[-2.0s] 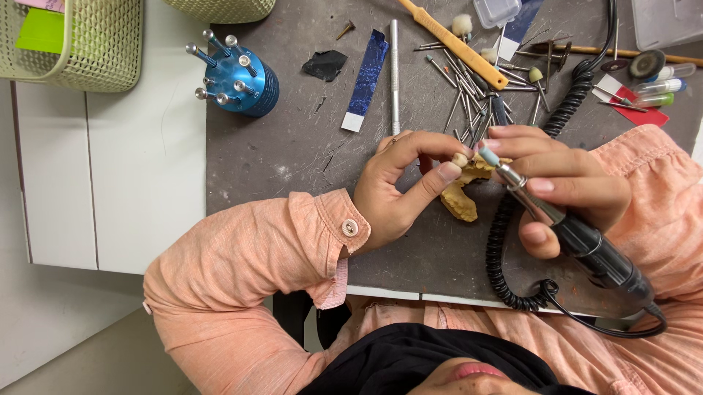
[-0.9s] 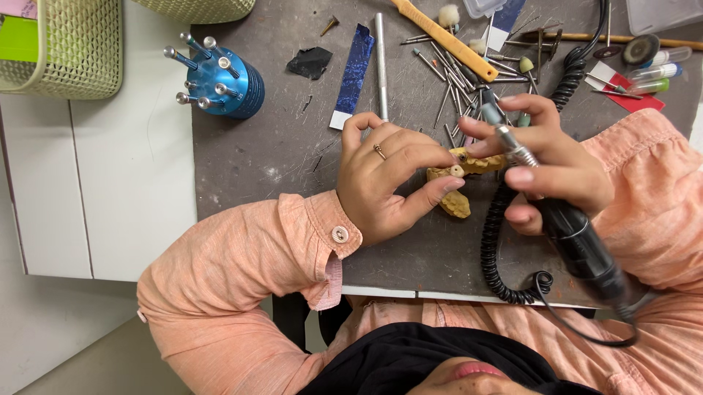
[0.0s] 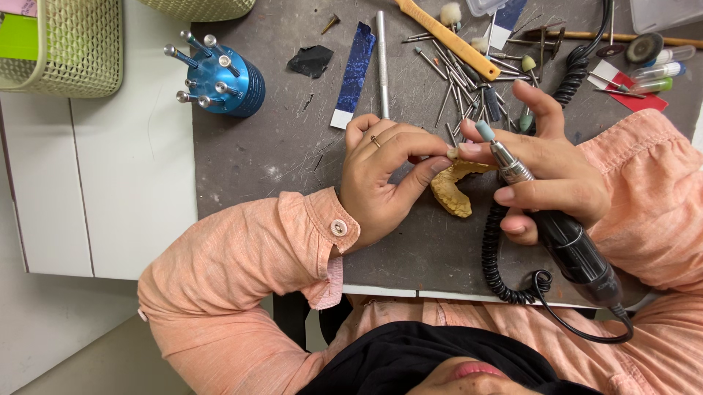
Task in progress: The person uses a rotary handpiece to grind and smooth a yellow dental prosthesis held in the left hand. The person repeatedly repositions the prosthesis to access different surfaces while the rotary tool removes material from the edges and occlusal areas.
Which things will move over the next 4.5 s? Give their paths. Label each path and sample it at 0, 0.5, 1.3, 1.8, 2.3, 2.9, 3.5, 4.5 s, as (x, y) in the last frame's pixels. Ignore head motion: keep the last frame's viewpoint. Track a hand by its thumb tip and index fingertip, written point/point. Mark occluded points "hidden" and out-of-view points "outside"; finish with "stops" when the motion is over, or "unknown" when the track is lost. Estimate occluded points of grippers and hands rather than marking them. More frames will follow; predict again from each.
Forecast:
left hand: (446, 166)/(442, 157) (450, 174)/(446, 155) (439, 174)/(440, 156) (441, 181)/(443, 161) (442, 178)/(441, 161) (444, 171)/(445, 156) (441, 167)/(443, 153) (438, 164)/(441, 152)
right hand: (505, 227)/(506, 193) (505, 226)/(508, 188) (503, 225)/(521, 176) (503, 227)/(516, 181) stops

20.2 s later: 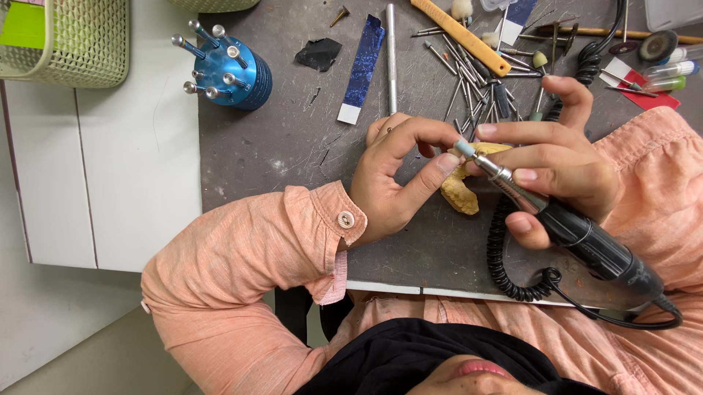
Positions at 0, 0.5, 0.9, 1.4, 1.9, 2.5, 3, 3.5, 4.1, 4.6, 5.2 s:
black rotary handpiece: (568, 225) (583, 206) (569, 217) (559, 230) (551, 218) (588, 138) (547, 173) (546, 175) (542, 195) (541, 200) (549, 213)
small tooth-shaped dental crown: (455, 151) (457, 152) (455, 152) (457, 155) (458, 149) (461, 148) (459, 149) (459, 156) (465, 163) (468, 171) (473, 181)
yellow dental arch model: (459, 176) (459, 176) (459, 176) (459, 176) (459, 176) (459, 176) (459, 176) (459, 180) (465, 180) (465, 180) (473, 174)
left hand: (451, 163)/(451, 151) (452, 165)/(454, 151) (452, 166)/(454, 149) (453, 169)/(455, 150) (452, 164)/(454, 145) (455, 160)/(457, 144) (448, 157)/(457, 140) (450, 165)/(464, 144) (457, 172)/(474, 151) (454, 173)/(476, 152) (466, 194)/(465, 125)
right hand: (508, 211)/(527, 167) (522, 184)/(557, 139) (512, 207)/(551, 159) (492, 222)/(514, 182) (487, 221)/(491, 167) (516, 96)/(559, 69) (468, 149)/(494, 118) (464, 161)/(494, 118) (482, 172)/(500, 142) (476, 175)/(504, 153) (491, 199)/(523, 188)

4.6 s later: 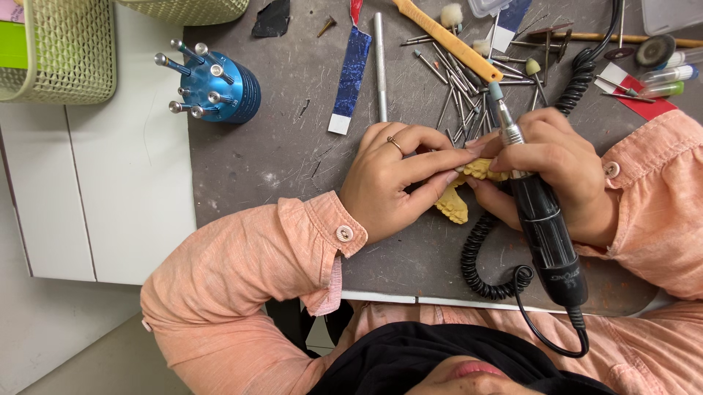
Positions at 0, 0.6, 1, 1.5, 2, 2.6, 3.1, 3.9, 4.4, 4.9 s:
black rotary handpiece: (537, 205) (545, 218) (555, 224) (557, 238) (563, 237) (562, 249) (560, 242) (561, 250) (554, 216) (551, 211)
small tooth-shaped dental crown: (462, 176) (467, 187) (464, 204) hidden hidden hidden hidden hidden (466, 209) (465, 185)
yellow dental arch model: (461, 181) (469, 176) (473, 186) (472, 194) (477, 189) (478, 199) (478, 197) (478, 203) (481, 193) (470, 181)
left hand: (449, 177)/(470, 156) (460, 199)/(456, 132) (468, 217)/(471, 151) (459, 214)/(478, 209) (463, 207)/(491, 208) (464, 214)/(467, 211) (464, 214)/(468, 209) (463, 213)/(463, 212) (451, 200)/(474, 180) (460, 201)/(453, 161)
right hand: (471, 179)/(498, 159) (486, 203)/(519, 193) (481, 211)/(527, 200) (497, 223)/(534, 220) (497, 221)/(543, 216) (497, 219)/(553, 232) (490, 220)/(549, 225) (495, 230)/(548, 238) (490, 220)/(526, 195) (484, 202)/(515, 171)

